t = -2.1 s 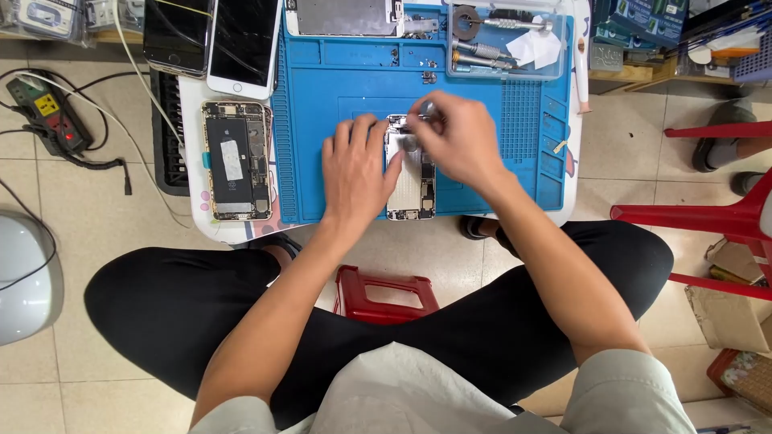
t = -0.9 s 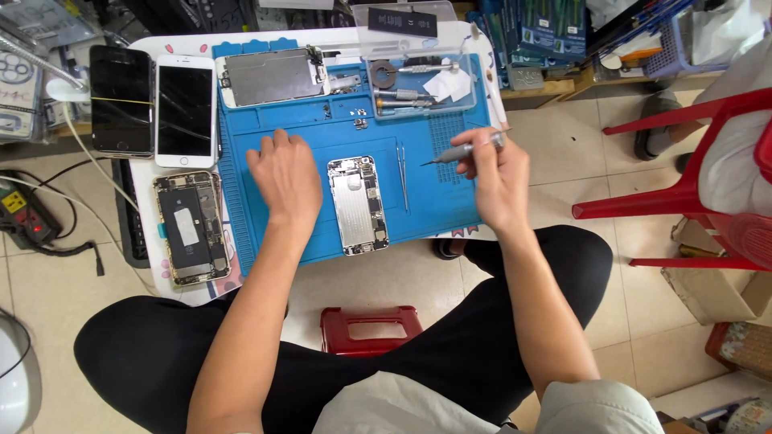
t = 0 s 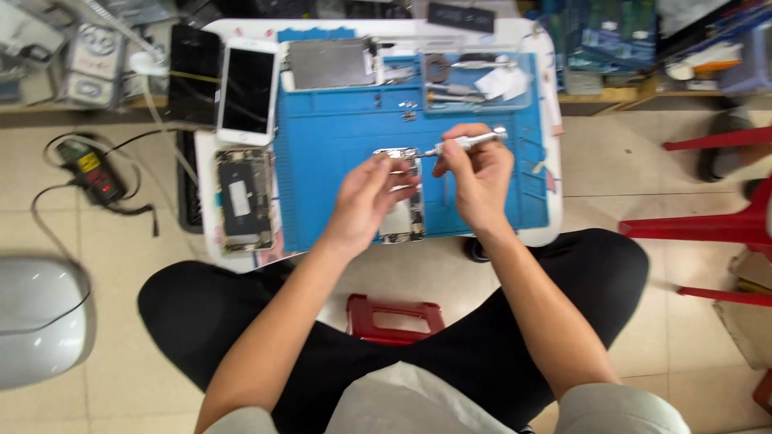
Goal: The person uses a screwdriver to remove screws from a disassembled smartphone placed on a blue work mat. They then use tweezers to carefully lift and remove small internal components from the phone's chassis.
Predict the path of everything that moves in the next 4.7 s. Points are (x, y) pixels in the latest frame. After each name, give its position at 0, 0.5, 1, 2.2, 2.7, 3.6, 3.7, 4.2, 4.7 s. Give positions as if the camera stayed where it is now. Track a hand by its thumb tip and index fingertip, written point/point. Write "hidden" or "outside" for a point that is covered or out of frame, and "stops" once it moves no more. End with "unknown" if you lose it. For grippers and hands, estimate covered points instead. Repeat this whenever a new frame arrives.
silver precision screwdriver: (466, 142) (448, 154) (446, 152) (444, 152) (449, 148) (451, 149) stops
right hand: (444, 143)/(444, 140) (423, 152)/(430, 148) (424, 148)/(429, 146) (422, 149)/(427, 147) (426, 146)/(429, 145) (443, 146)/(438, 145) stops

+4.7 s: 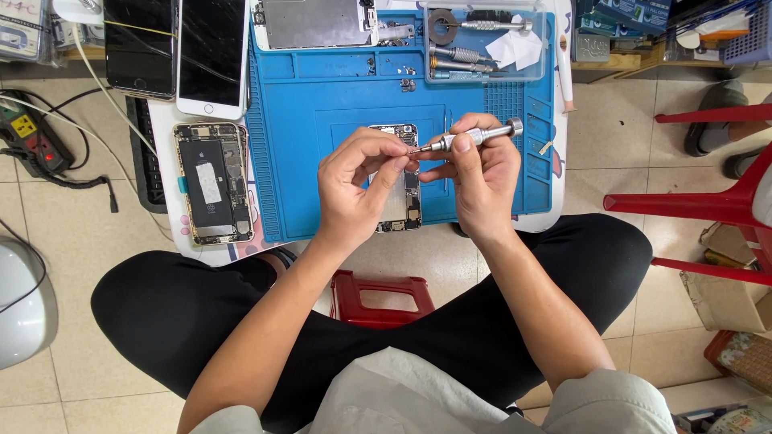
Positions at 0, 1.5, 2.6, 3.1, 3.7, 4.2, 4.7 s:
silver precision screwdriver: (472, 137) (461, 130) (453, 126) (413, 122) (401, 126) (394, 124) (379, 128)
left hand: (405, 155)/(405, 152) (399, 143)/(402, 141) (407, 153)/(397, 127) (383, 193)/(373, 158) (395, 191)/(372, 152) (395, 192)/(373, 152) (402, 184)/(369, 142)
right hand: (464, 138)/(455, 131) (451, 127)/(442, 125) (447, 124)/(438, 122) (396, 126)/(397, 122) (382, 132)/(385, 124) (374, 132)/(381, 125) (360, 117)/(371, 115)

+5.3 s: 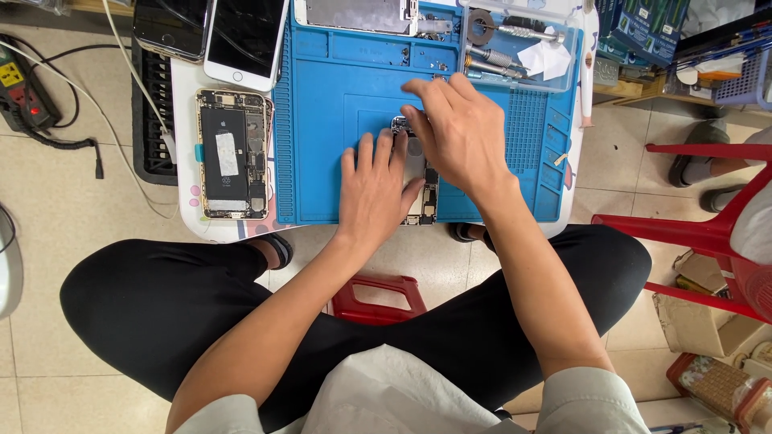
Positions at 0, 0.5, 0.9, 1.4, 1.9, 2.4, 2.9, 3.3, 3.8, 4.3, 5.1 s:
silver precision screwdriver: (443, 104) (461, 94) (476, 85) (535, 58) (527, 56) (520, 54) stops
small black camera module: hidden hidden hidden hidden hidden (437, 90) (438, 100) (437, 105) (438, 113) (452, 104) (448, 117)
left hand: (423, 177)/(400, 132) (422, 177)/(399, 133) (425, 180)/(400, 128) (429, 171)/(402, 129) (426, 171)/(402, 137) (421, 175)/(405, 133) (420, 146)/(399, 110) (435, 109)/(435, 103) (437, 116)/(432, 118) (401, 92)/(399, 97) (412, 135)/(411, 128)
right hand: (407, 101)/(410, 91) (424, 95)/(411, 89) (493, 74)/(482, 66) (542, 59)/(533, 51) (514, 61)/(510, 56) (441, 90)/(441, 81) (443, 101)/(446, 97) (446, 109)/(444, 105) (448, 115)/(443, 114) (456, 107)/(448, 100) (455, 121)/(454, 106)

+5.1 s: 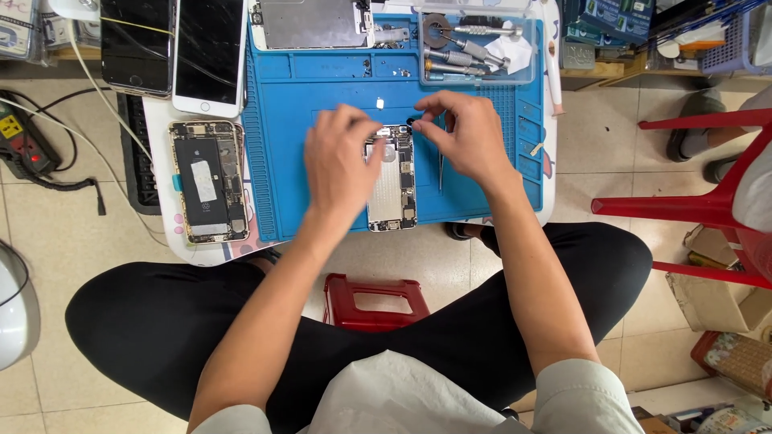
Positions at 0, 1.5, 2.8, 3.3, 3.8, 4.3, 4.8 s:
left hand: (380, 142)/(379, 136) (396, 166)/(395, 140) (398, 168)/(392, 135) (397, 168)/(398, 141) (393, 165)/(402, 135) (397, 170)/(403, 134) (397, 174)/(404, 134)
right hand: (420, 124)/(417, 110) (405, 119)/(404, 122) (407, 124)/(413, 128) (407, 126)/(406, 122) (408, 122)/(408, 126) stops

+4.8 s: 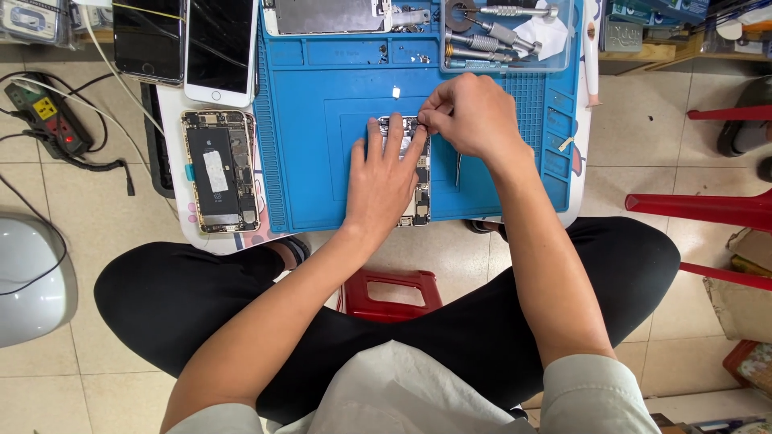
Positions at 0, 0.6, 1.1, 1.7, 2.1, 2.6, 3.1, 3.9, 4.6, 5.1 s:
curved metal tweezers: (458, 168) (458, 168) (458, 168) (452, 101) (459, 118) (454, 123) (452, 121) (459, 118) (419, 95) (416, 99)
right hand: (426, 112)/(425, 122) (425, 119)/(426, 115) (465, 130)/(476, 139) (446, 106)/(449, 100) (457, 123)/(459, 114) (454, 125)/(457, 119) (452, 122)/(457, 119) (456, 119)/(459, 113) (424, 97)/(425, 92) (423, 99)/(427, 96)

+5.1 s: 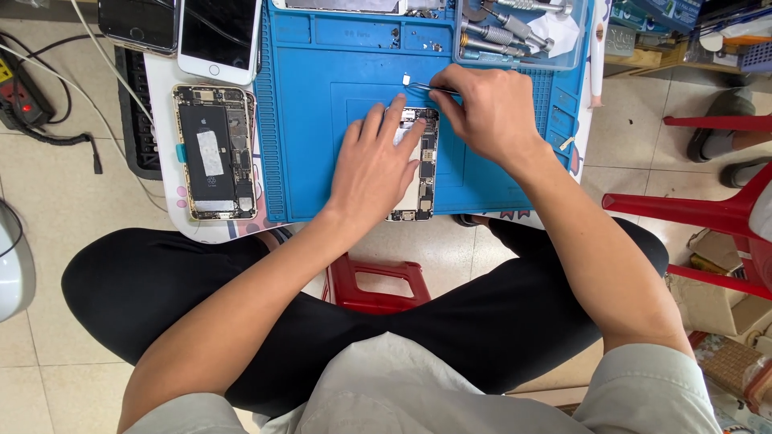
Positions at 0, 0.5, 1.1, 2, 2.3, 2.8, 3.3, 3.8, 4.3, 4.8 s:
curved metal tweezers: (437, 89) (442, 105) (451, 112) (444, 114) (448, 107) (451, 98) (457, 96) (486, 78) (474, 67) (434, 62)
small silver metal bracket: (407, 80) (411, 99) (425, 107) (422, 113) (424, 114) hidden hidden hidden hidden hidden
left hand: (415, 162)/(420, 119) (410, 102)/(412, 90) (421, 113)/(425, 86) (407, 152)/(415, 123) (409, 153)/(418, 123) (413, 149)/(425, 110) (412, 148)/(427, 109) (413, 148)/(428, 111) (415, 151)/(428, 110) (415, 152)/(418, 122)
right hand: (436, 89)/(439, 87) (439, 109)/(433, 109) (442, 113)/(432, 106) (441, 119)/(435, 109) (441, 114)/(434, 106) (436, 109)/(438, 113) (439, 106)/(439, 104) (472, 75)/(470, 68) (455, 96)/(455, 48) (411, 62)/(406, 73)

